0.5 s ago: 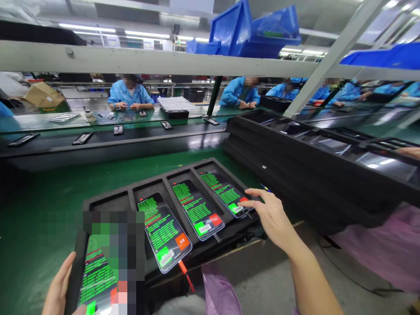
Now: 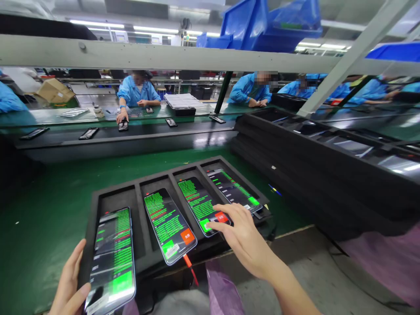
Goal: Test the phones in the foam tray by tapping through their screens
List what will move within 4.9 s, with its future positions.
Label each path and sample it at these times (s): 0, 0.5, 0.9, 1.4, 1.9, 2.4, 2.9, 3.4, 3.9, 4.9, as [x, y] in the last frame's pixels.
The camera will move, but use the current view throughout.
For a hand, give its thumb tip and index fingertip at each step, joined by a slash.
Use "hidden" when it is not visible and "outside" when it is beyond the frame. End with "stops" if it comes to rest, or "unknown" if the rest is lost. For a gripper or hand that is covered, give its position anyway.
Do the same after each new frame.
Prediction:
right hand: [226, 226]/[208, 226] [176, 252]/[164, 260] [179, 231]/[169, 234] [175, 215]/[167, 215] [198, 195]/[189, 197] [217, 184]/[208, 188] [238, 180]/[227, 186] [259, 205]/[243, 210] [220, 225]/[203, 227] [187, 227]/[177, 234]

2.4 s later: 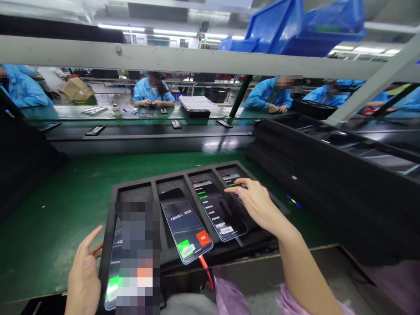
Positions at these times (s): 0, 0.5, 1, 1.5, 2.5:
left hand: [88, 248]/[100, 229] [94, 242]/[100, 230] unknown
right hand: [237, 189]/[225, 192] [259, 187]/[246, 192] [283, 215]/[262, 218] [240, 230]/[220, 231] [205, 228]/[193, 234]

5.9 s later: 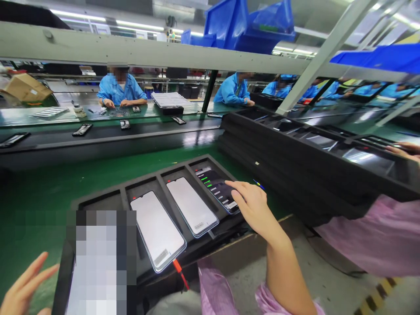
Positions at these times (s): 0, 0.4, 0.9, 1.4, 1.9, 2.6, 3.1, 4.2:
right hand: [232, 191]/[223, 186] [197, 203]/[211, 177] [196, 202]/[207, 175] [197, 203]/[204, 174] [198, 201]/[202, 174] [237, 194]/[226, 188] [215, 233]/[203, 220] [170, 245]/[160, 241]

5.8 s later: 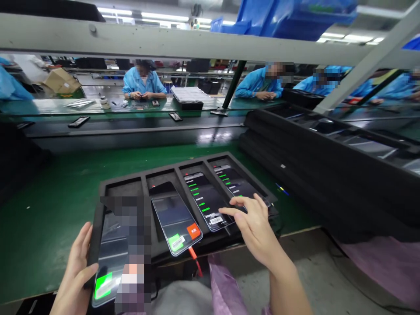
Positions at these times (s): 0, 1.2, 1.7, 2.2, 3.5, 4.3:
right hand: [237, 213]/[220, 210] [272, 205]/[253, 202] [266, 207]/[249, 205] [219, 232]/[200, 223] [186, 217]/[178, 217] [218, 197]/[212, 209]

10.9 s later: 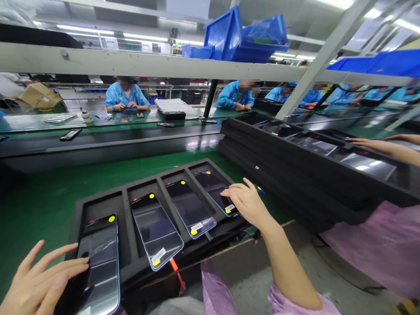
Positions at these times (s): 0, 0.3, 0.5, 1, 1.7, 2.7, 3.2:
right hand: [231, 192]/[220, 198] [227, 191]/[217, 197] [205, 200]/[194, 208] [187, 211]/[175, 217] [162, 235]/[158, 242] [164, 230]/[162, 238] [163, 229]/[162, 237]

